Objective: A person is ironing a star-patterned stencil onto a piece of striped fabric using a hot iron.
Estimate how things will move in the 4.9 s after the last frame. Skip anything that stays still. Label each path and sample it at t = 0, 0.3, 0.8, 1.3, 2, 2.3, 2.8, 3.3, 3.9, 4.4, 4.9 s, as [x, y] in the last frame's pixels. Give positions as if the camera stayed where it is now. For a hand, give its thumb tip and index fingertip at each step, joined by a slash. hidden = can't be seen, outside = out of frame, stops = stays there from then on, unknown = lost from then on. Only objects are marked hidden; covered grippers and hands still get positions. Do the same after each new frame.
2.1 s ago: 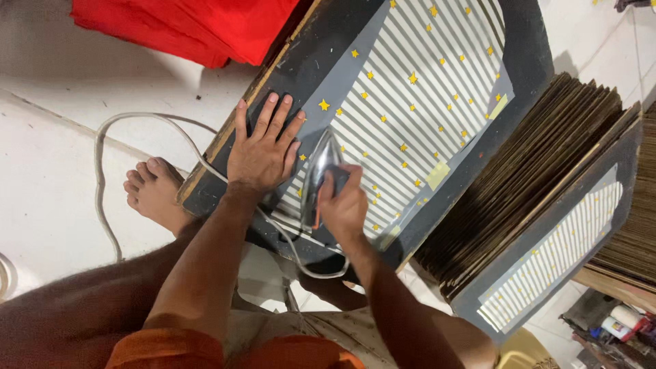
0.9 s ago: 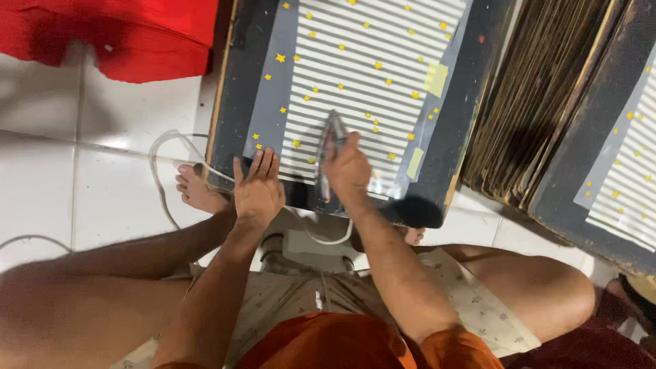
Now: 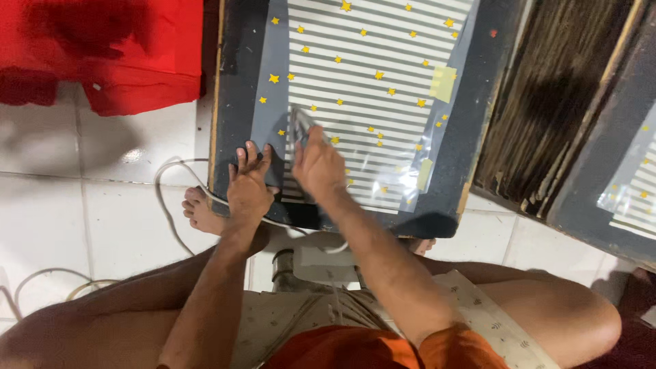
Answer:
chrome electric iron with cord: [308, 154] [321, 165] [321, 167] [359, 154] [346, 174] [412, 178] [415, 161] [407, 146] [385, 174] [386, 163] [415, 170]
right hand: [298, 146]/[307, 139] [309, 157]/[320, 151] [312, 164]/[321, 154] [352, 142]/[369, 135] [337, 168]/[349, 160] [416, 169]/[430, 165] [419, 152]/[431, 150] [412, 133]/[426, 130] [386, 168]/[395, 162] [380, 159]/[392, 147] [420, 158]/[430, 157]

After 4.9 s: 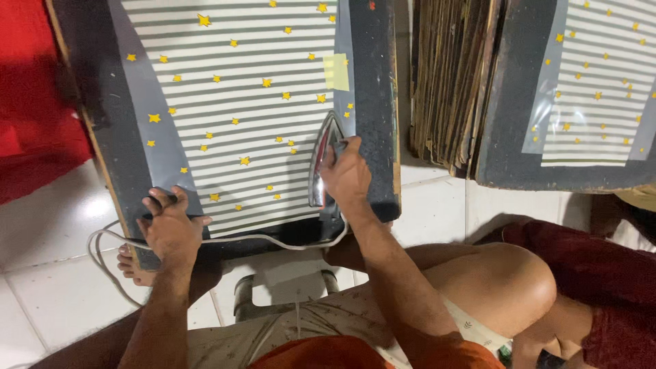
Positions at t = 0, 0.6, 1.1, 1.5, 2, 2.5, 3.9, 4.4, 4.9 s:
chrome electric iron with cord: [329, 164] [252, 180] [253, 179] [217, 187] [206, 167] [214, 183] [223, 95] [163, 81] [164, 75]
left hand: [209, 218]/[178, 187] [206, 217]/[176, 188] [206, 217]/[176, 189] [197, 223]/[154, 188] [193, 226]/[176, 185] [184, 217]/[163, 188] [227, 92]/[186, 58] [163, 82]/[114, 53] [159, 71]/[112, 42]
right hand: [329, 151]/[341, 147] [245, 177]/[255, 163] [246, 174]/[255, 161] [208, 179]/[222, 166] [203, 141]/[216, 134] [204, 166]/[221, 158] [363, 90]/[379, 79] [359, 92]/[380, 79] [356, 94]/[379, 81]

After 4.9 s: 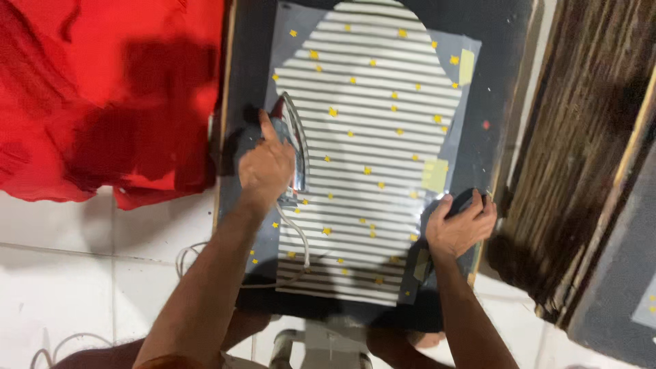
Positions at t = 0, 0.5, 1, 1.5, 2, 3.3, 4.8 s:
chrome electric iron with cord: [287, 147] [282, 98] [306, 77] [327, 54] [327, 53] [346, 82] [391, 69]
left hand: [285, 144]/[259, 116] [276, 86]/[254, 58] [310, 57]/[297, 32] [334, 35]/[323, 2] [334, 34]/outside [347, 78]/[348, 39] [403, 56]/[396, 30]

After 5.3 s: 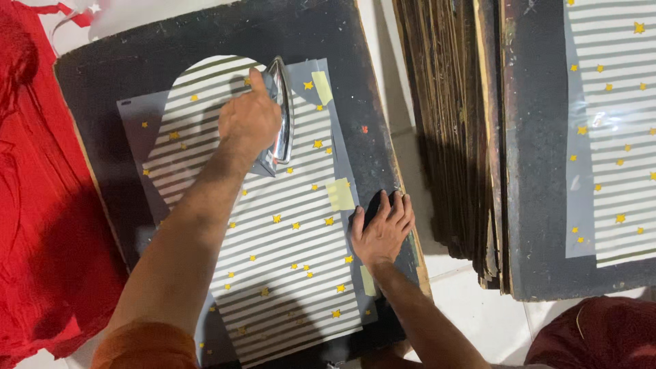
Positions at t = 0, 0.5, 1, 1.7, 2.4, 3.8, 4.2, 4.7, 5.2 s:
chrome electric iron with cord: [273, 117] [274, 116] [274, 116] [274, 122] [310, 151] [317, 157] stops
left hand: [275, 101]/[253, 70] [270, 100]/[252, 71] [268, 101]/[251, 70] [271, 111]/[252, 83] [311, 147]/[294, 117] [316, 155]/[301, 121] stops

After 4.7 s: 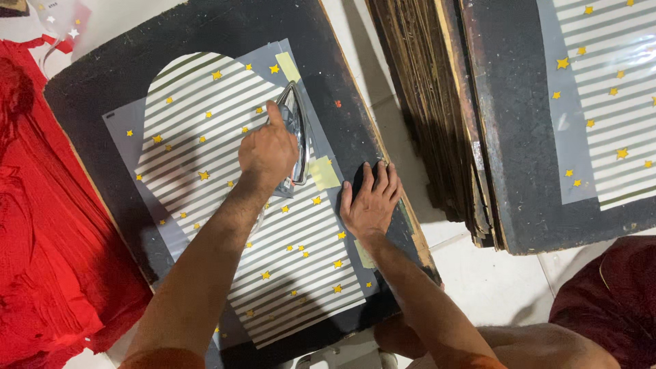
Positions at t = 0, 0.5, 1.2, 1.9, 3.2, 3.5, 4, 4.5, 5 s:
chrome electric iron with cord: [290, 138] [289, 139] [273, 151] [268, 166] [275, 198] [271, 219] [204, 197] [207, 199] [287, 256]
left hand: [288, 134]/[270, 105] [287, 132]/[270, 106] [234, 180]/[225, 163] [224, 303]/[207, 292] [220, 313]/[217, 318] [222, 283]/[193, 274] [224, 276]/[189, 258] stops
right hand: [346, 184]/[365, 167] [346, 183]/[366, 167] [368, 170]/[378, 156] [265, 140]/[282, 117] [278, 184]/[283, 164] [266, 212]/[269, 190] [201, 189]/[201, 169] [200, 186]/[199, 169] [290, 244]/[288, 224]

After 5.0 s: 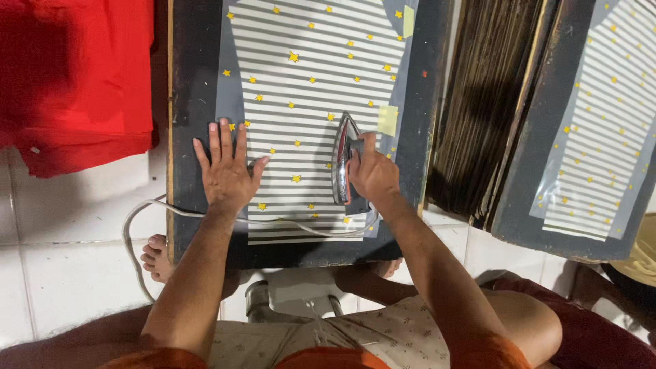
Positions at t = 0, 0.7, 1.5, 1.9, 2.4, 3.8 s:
chrome electric iron with cord: [351, 164] [273, 154] [364, 156] [328, 159] [256, 168] outside
left hand: [267, 157]/[241, 125] [245, 170]/[224, 144] [247, 169]/[226, 143] [246, 169]/[225, 143] [203, 193]/[188, 182] outside
right hand: [354, 156]/[359, 140] [263, 150]/[265, 132] [371, 148]/[380, 136] [324, 155]/[330, 139] [252, 161]/[263, 134] [362, 223]/[369, 203]

